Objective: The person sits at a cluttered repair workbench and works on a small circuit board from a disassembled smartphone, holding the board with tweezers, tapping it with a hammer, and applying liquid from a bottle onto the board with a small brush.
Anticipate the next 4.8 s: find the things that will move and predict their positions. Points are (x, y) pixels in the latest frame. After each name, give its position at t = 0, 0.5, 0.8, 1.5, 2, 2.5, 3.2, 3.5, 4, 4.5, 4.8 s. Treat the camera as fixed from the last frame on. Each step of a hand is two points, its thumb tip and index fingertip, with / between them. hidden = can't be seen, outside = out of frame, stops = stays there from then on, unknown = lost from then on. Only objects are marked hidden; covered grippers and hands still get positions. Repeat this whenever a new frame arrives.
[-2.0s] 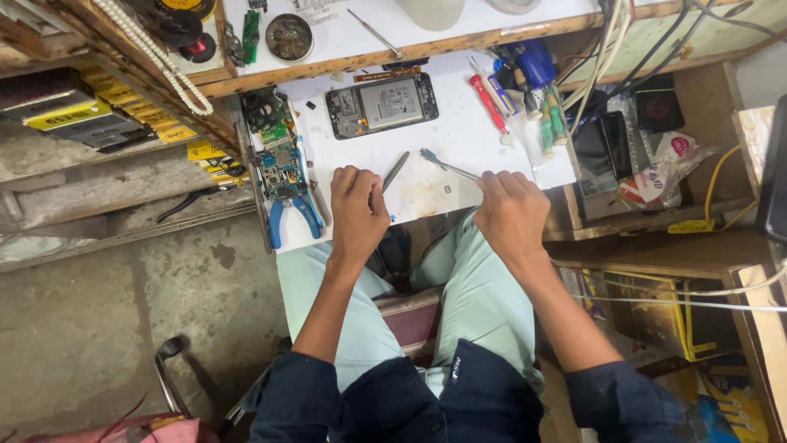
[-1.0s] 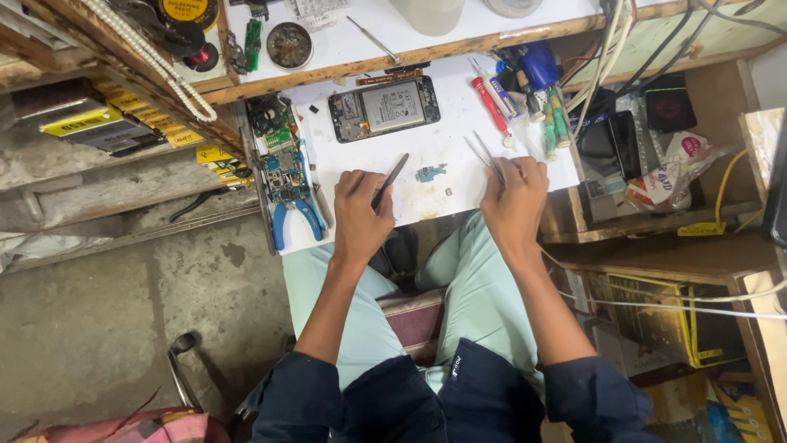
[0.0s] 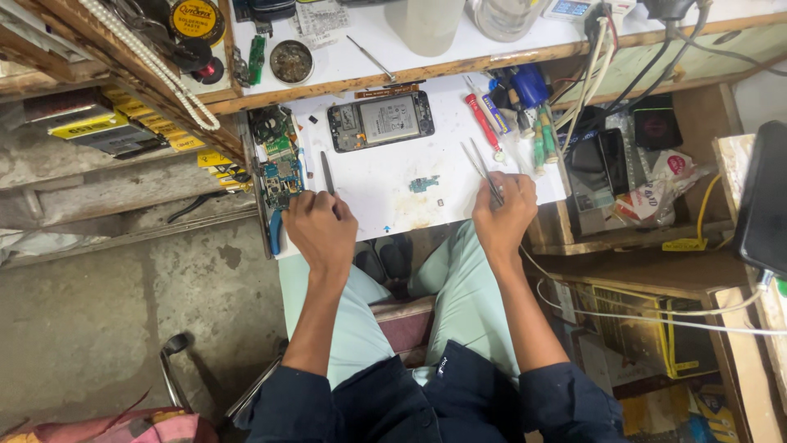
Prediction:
silver tweezers: (483, 172) (479, 168) (473, 166) (458, 162) stops
left hand: (336, 200)/(333, 206) (339, 203)/(331, 222) (352, 229)/(342, 256) (352, 227)/(344, 236) (365, 220)/(363, 209) (368, 207)/(366, 200) (368, 197)/(364, 195) stops
right hand: (486, 184)/(491, 176) (476, 176)/(487, 173) (482, 174)/(492, 175) (487, 183)/(491, 184) (485, 185)/(489, 185) (487, 185)/(489, 185) (459, 193)/(445, 181) (453, 196)/(429, 179) (448, 198)/(424, 184) (481, 135)/(482, 128) (509, 127)/(503, 112)

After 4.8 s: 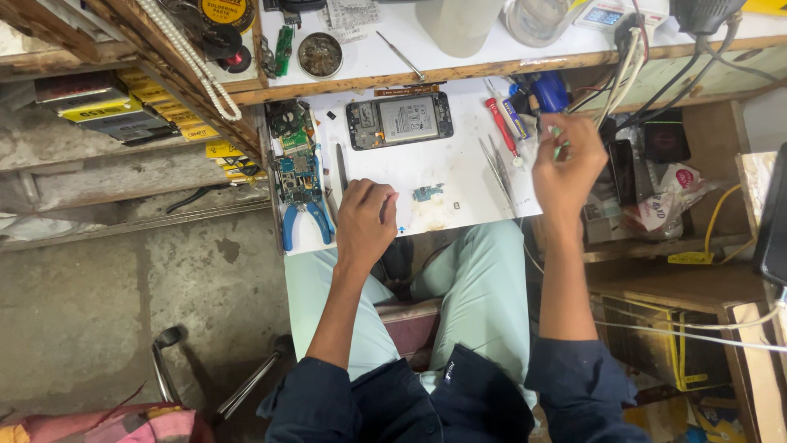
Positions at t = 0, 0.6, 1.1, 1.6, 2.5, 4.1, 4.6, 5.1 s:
silver tweezers: (498, 171) (501, 163) (446, 217) (433, 229) (459, 225) (454, 227) (441, 224) (427, 233)
clear plastic bottle: (541, 17) (541, 17) (541, 17) (541, 17) (541, 17) (541, 17) (526, 91) (510, 169)
left hand: (394, 197)/(391, 194) (375, 197)/(371, 184) (436, 213)/(432, 201) (439, 232)/(438, 238) (462, 226)/(463, 237) (452, 237)/(456, 248) (440, 236)/(445, 246) (427, 240)/(431, 246)
right hand: (548, 134)/(544, 119) (501, 176)/(513, 173) (459, 215)/(462, 213) (473, 225)/(472, 224) (491, 229)/(493, 228) unknown

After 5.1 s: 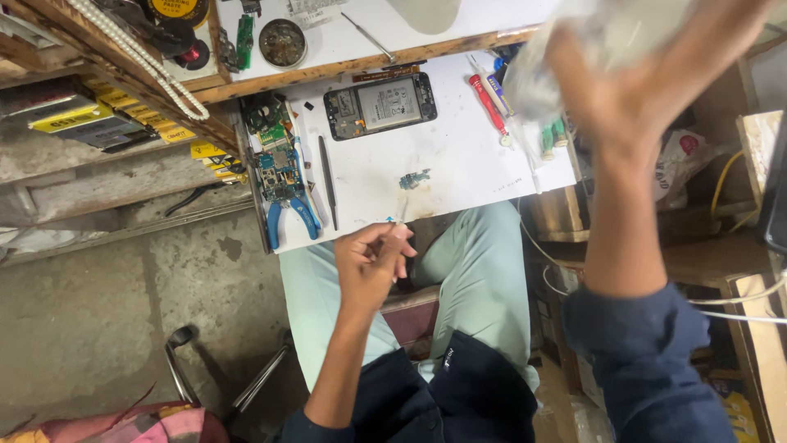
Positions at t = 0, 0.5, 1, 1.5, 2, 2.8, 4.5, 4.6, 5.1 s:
silver tweezers: (400, 221) (407, 228) (412, 229) (413, 229) (415, 229) (414, 233) (399, 244) (397, 245) (415, 249)
tiny metal connector: (427, 189) (423, 197) (428, 196) (430, 199) (433, 198) (424, 200) (412, 213) (410, 212) (429, 223)
clear plastic bottle: (482, 151) (465, 237) (468, 237) (471, 240) (473, 238) (471, 238) (517, 3) (517, 3) hidden
left hand: (403, 229)/(410, 235) (406, 242)/(403, 238) (412, 244)/(408, 237) (414, 245)/(409, 237) (416, 246)/(412, 237) (399, 253)/(411, 264) (395, 257)/(404, 267) (395, 258)/(404, 267) (411, 266)/(419, 273)

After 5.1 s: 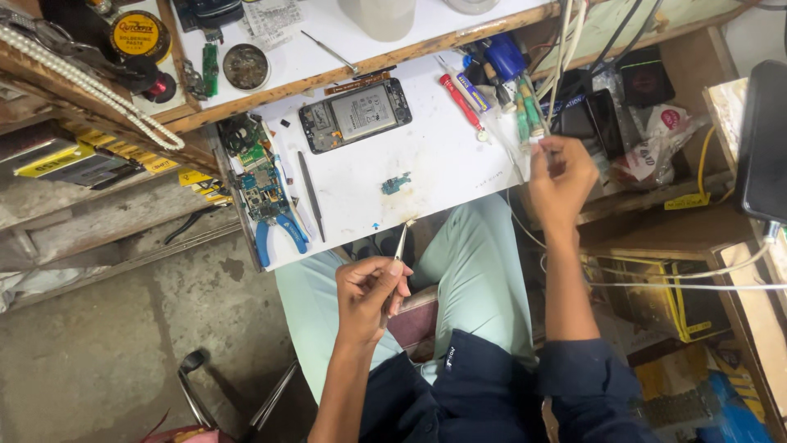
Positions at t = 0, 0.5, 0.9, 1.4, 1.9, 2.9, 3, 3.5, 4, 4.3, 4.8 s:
silver tweezers: (400, 250) (399, 251) (399, 245) (403, 238) (399, 238) (385, 237) (387, 236) (390, 234) (398, 239) stops
tiny metal connector: (409, 223) (408, 224) (409, 219) (412, 213) (408, 213) (394, 211) (394, 211) (398, 208) (407, 212) stops
small pale-bristled brush: hidden hidden hidden hidden hidden hidden hidden (477, 115) (419, 197) (414, 206) (422, 206)
left hand: (397, 266)/(406, 273) (397, 266)/(405, 273) (397, 261)/(405, 268) (400, 254)/(409, 262) (397, 253)/(406, 261) (385, 250)/(394, 256) (385, 250)/(395, 256) (389, 247)/(399, 253) (399, 251)/(406, 257) stops
right hand: (537, 147)/(543, 145) (502, 174)/(507, 170) (476, 178)/(481, 173) (479, 178)/(483, 174) (477, 178)/(482, 174) (494, 101)/(492, 79) (490, 93)/(491, 73) (490, 117)/(494, 117) (431, 210)/(423, 196) (430, 226)/(407, 213) (435, 220)/(422, 208)

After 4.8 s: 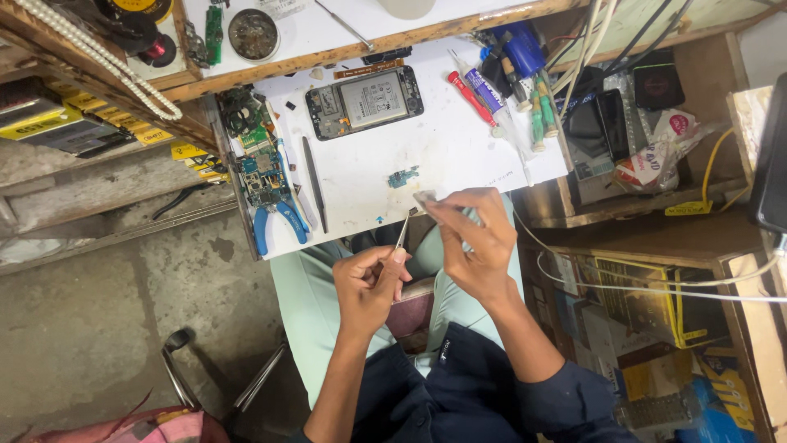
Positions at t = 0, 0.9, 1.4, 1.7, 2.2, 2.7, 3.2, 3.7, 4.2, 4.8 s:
small pale-bristled brush: (429, 202) (425, 204) (416, 215) (419, 213) (418, 217) (422, 213) (419, 203) (433, 208) (435, 210) (418, 221)
right hand: (442, 218)/(430, 204) (435, 219)/(428, 206) (429, 214)/(424, 199) (433, 210)/(425, 197) (432, 214)/(427, 199) (437, 211)/(434, 196) (428, 226)/(415, 211) (437, 227)/(429, 210) (442, 218)/(443, 205) (434, 220)/(428, 211)

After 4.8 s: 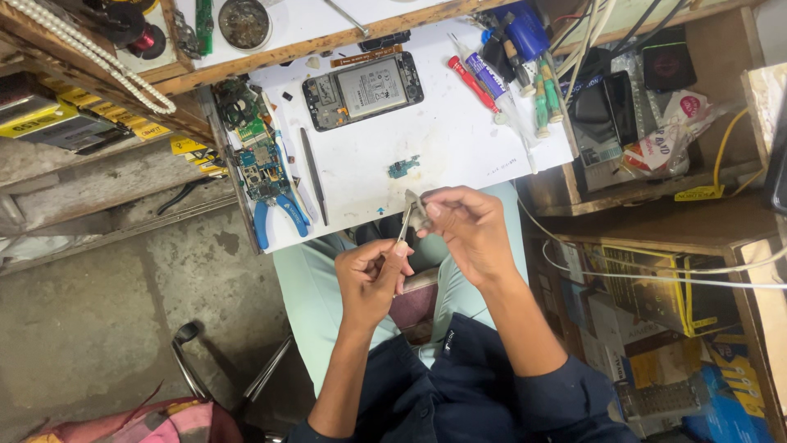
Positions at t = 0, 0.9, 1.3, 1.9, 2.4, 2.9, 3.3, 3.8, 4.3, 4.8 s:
silver tweezers: (403, 229) (408, 232) (405, 235) (400, 236) (404, 235) (409, 242) (407, 238) (411, 239) (398, 234) (375, 213)
tiny metal connector: (412, 204) hidden hidden hidden hidden hidden hidden hidden hidden (382, 188)
small pale-bristled brush: (419, 210) (421, 209) (420, 214) (413, 214) (417, 218) (431, 208) (440, 214) (441, 203) (451, 187) (502, 74)
left hand: (403, 246)/(410, 254) (409, 250)/(415, 251) (405, 251)/(413, 254) (399, 250)/(408, 254) (400, 252)/(410, 255) (403, 254)/(397, 250) (395, 252)/(390, 243) (401, 254)/(395, 245) (394, 246)/(390, 243) (379, 224)/(381, 221)
right hand: (435, 209)/(429, 200) (433, 215)/(431, 203) (434, 212)/(429, 202) (422, 218)/(417, 206) (433, 204)/(425, 202) (450, 194)/(443, 194) (454, 209)/(451, 196) (446, 217)/(443, 207) (462, 188)/(463, 179) (488, 102)/(487, 86)

